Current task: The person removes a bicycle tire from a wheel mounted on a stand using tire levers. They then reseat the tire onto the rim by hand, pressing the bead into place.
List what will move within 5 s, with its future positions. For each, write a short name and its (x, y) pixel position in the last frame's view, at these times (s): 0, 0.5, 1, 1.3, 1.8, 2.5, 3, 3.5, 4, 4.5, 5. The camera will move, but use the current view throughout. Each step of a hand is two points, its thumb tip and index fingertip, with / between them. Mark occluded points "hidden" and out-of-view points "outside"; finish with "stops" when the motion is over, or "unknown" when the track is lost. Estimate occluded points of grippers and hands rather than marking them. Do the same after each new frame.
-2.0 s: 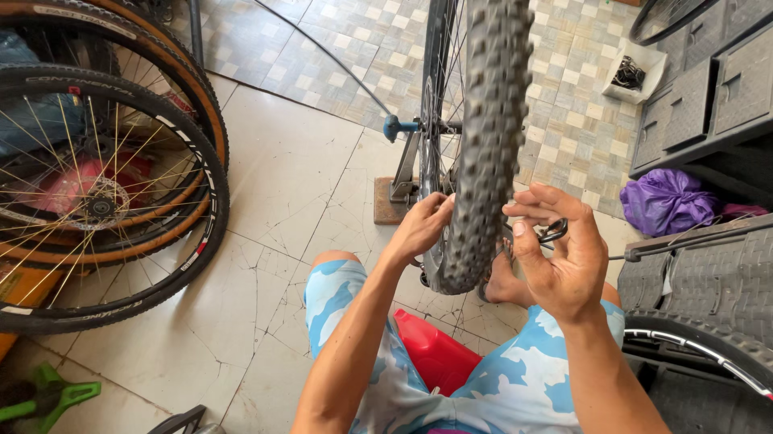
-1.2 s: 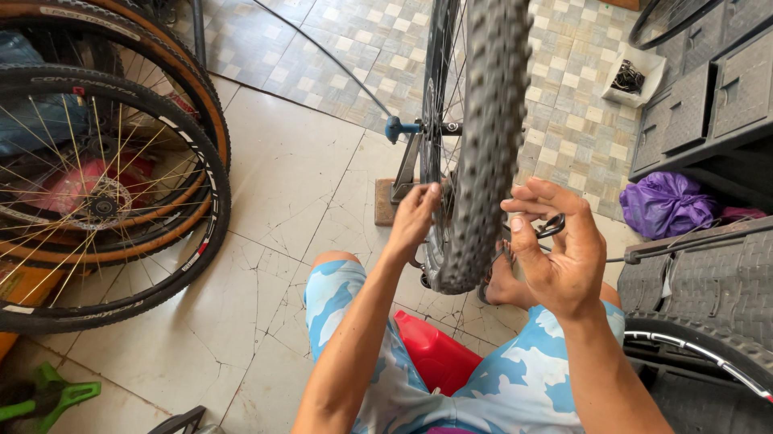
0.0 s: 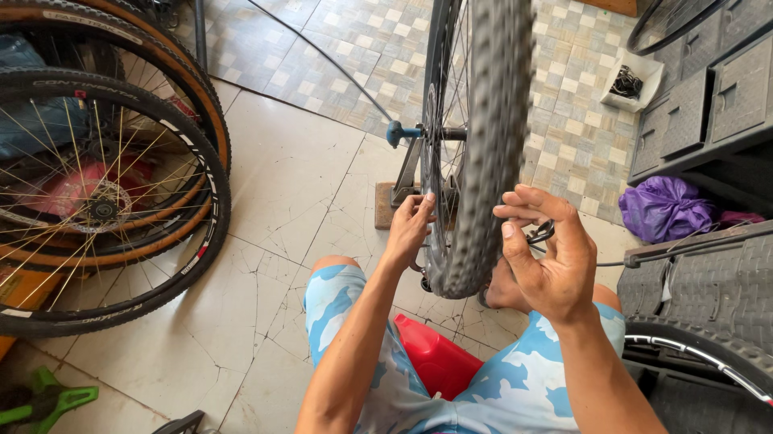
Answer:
bicycle wheel with knobby tire: (478, 135) (478, 136) (478, 136) (479, 136) (477, 136) (479, 134) (477, 137) (481, 142) (474, 142) (474, 142) (451, 154)
small black ring-shaped spoke wrench: (541, 231) (540, 232) (542, 232) (542, 231) (550, 232) (554, 236) (560, 236) (573, 229) (554, 224) (526, 225) (488, 244)
left hand: (430, 196)/(431, 200) (433, 205)/(430, 209) (440, 213)/(430, 209) (457, 207)/(440, 194) (437, 216)/(427, 215) (456, 227)/(451, 243) (466, 124)/(471, 156) (473, 193)/(470, 213) (452, 232)/(452, 233) (439, 233)/(438, 232) (432, 233)/(427, 230)
right hand: (508, 228)/(522, 193) (506, 228)/(522, 191) (509, 228)/(523, 193) (510, 227)/(525, 191) (518, 225)/(534, 190) (522, 230)/(539, 192) (527, 231)/(544, 196) (541, 223)/(557, 193) (522, 226)/(543, 194) (516, 230)/(519, 206) (483, 244)/(479, 241)

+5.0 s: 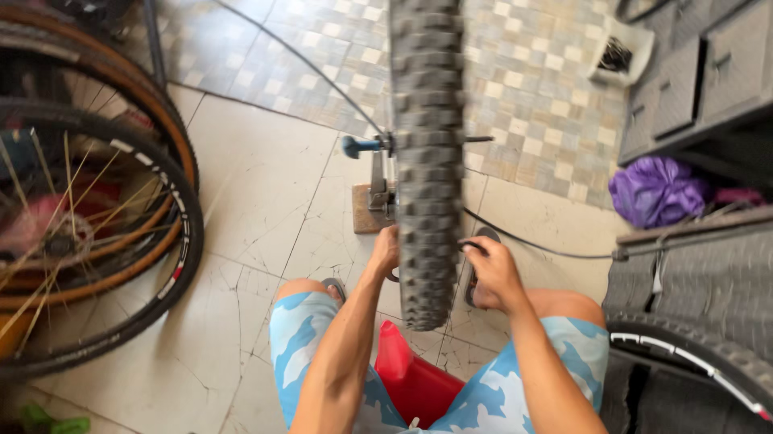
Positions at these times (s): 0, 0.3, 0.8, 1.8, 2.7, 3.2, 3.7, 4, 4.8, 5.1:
bicycle wheel with knobby tire: (428, 151) (364, 143) (341, 143) (337, 144) (357, 143) (355, 142) (352, 144) (350, 141) (357, 145) (362, 147)
small black ring-shaped spoke wrench: (472, 247) (436, 247) (415, 248) (418, 254) (418, 245) (417, 250) (420, 252) (423, 251) (413, 254) (418, 256)
left hand: (415, 237)/(410, 233) (405, 236)/(400, 236) (409, 239)/(402, 238) (412, 248)/(390, 254) (425, 228)/(420, 232) (400, 220)/(408, 229) (410, 248)/(409, 246) (414, 245)/(395, 256) (414, 246)/(408, 248) (412, 244)/(407, 245)
right hand: (467, 248)/(463, 245) (436, 249)/(434, 251) (410, 252)/(415, 260) (414, 256)/(412, 250) (419, 251)/(423, 254) (411, 254)/(418, 256) (412, 257)/(416, 253) (417, 253)/(418, 250) (411, 258)/(407, 256) (412, 258)/(410, 256)

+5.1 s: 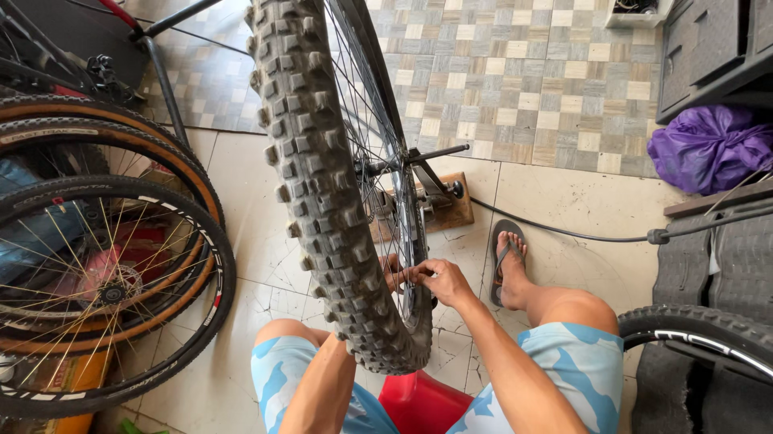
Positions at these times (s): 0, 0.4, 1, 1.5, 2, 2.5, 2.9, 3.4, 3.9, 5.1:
small black ring-shaped spoke wrench: (422, 272) (418, 271) (415, 273) (409, 276) (451, 236) (442, 239) (436, 243) (416, 268) (411, 272) (412, 273)
left hand: (407, 265)/(405, 264) (410, 263)/(409, 261) (397, 251)/(402, 250) (409, 251)/(411, 251) (413, 256)/(411, 248) (398, 246)/(400, 242) (409, 249)/(407, 249) (409, 252)/(410, 249) (402, 263)/(405, 258) (409, 266)/(404, 255)
right hand: (415, 276)/(414, 274) (409, 274)/(420, 273) (407, 278)/(421, 274) (408, 274)/(405, 285) (449, 236)/(445, 246) (439, 237)/(439, 246) (433, 245)/(441, 252) (410, 274)/(421, 279) (409, 277)/(414, 274) (412, 278)/(409, 276)

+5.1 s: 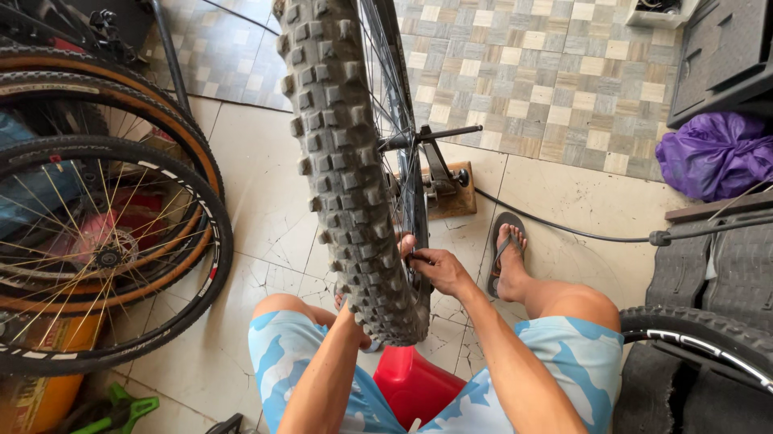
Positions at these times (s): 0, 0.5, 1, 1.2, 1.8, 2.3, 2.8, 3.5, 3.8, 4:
bicycle wheel with knobby tire: (355, 157) (372, 155) (431, 150) (451, 146) (456, 142) (429, 149) (397, 164) (441, 138) (434, 143) (421, 149)
left hand: (412, 251)/(406, 240) (417, 253)/(416, 239) (419, 241)/(421, 233) (431, 240)/(429, 230) (432, 236)/(432, 232) (414, 225)/(423, 246) (376, 158)/(398, 187) (394, 204)/(398, 210) (412, 211)/(412, 230) (402, 195)/(404, 216)
right hand: (413, 263)/(409, 262) (419, 258)/(423, 262) (468, 243)/(463, 229) (476, 242)/(469, 226) (476, 246)/(470, 228) (478, 245)/(474, 223) (481, 248)/(480, 222) (483, 250)/(483, 221) (476, 234)/(472, 208) (465, 246)/(466, 217)

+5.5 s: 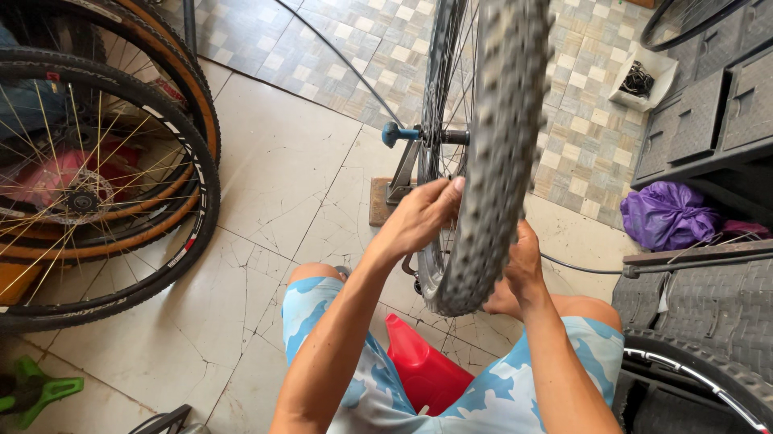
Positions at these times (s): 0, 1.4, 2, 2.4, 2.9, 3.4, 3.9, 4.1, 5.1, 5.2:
bicycle wheel with knobby tire: (483, 142) (478, 143) (493, 152) (490, 150) (492, 151) (496, 150) (504, 148) (484, 145) stops
left hand: (458, 181)/(454, 210) (419, 214)/(416, 223) (419, 210)/(413, 214) (418, 211)/(413, 215) (417, 213)/(412, 218) (419, 214)/(412, 219) (429, 218)/(425, 228) (442, 224)/(437, 236) (443, 139)/(452, 155) (432, 154)/(441, 167)
right hand: (483, 232)/(489, 212) (490, 240)/(485, 234) (467, 278)/(465, 271) (445, 288)/(442, 282) (413, 293)/(412, 287) (411, 296)/(410, 291) (468, 263)/(472, 253) (477, 269)/(480, 263) (465, 291)/(461, 275) (455, 285)/(453, 269)

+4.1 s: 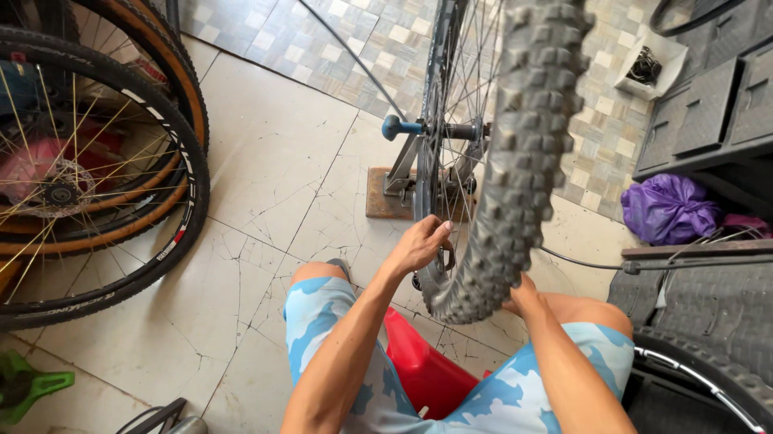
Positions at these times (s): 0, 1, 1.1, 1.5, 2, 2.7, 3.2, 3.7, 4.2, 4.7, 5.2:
bicycle wheel with knobby tire: (495, 142) (493, 144) (495, 147) (513, 151) (506, 154) (501, 146) (496, 136) (498, 137) (429, 153) (387, 126) (386, 121)
small black ring-shaped spoke wrench: hidden hidden hidden hidden hidden hidden hidden hidden (467, 248) (434, 240) (432, 249)
left hand: (450, 225)/(443, 236) (457, 138)/(465, 154) (444, 153)/(452, 167) (404, 205)/(407, 216) (412, 200)/(410, 213) (453, 192)/(450, 211) (435, 163)/(433, 177) (450, 232)/(431, 207) (413, 226)/(418, 226) (428, 226)/(417, 228) (438, 235)/(428, 236)
right hand: (482, 269)/(485, 262) (470, 291)/(465, 274) (460, 285)/(457, 268) (447, 299)/(448, 279) (450, 306)/(451, 284) (501, 238)/(505, 208) (517, 234)/(527, 203) (517, 253)/(529, 216) (459, 250)/(458, 241) (437, 246)/(438, 245) (428, 253)/(433, 254)

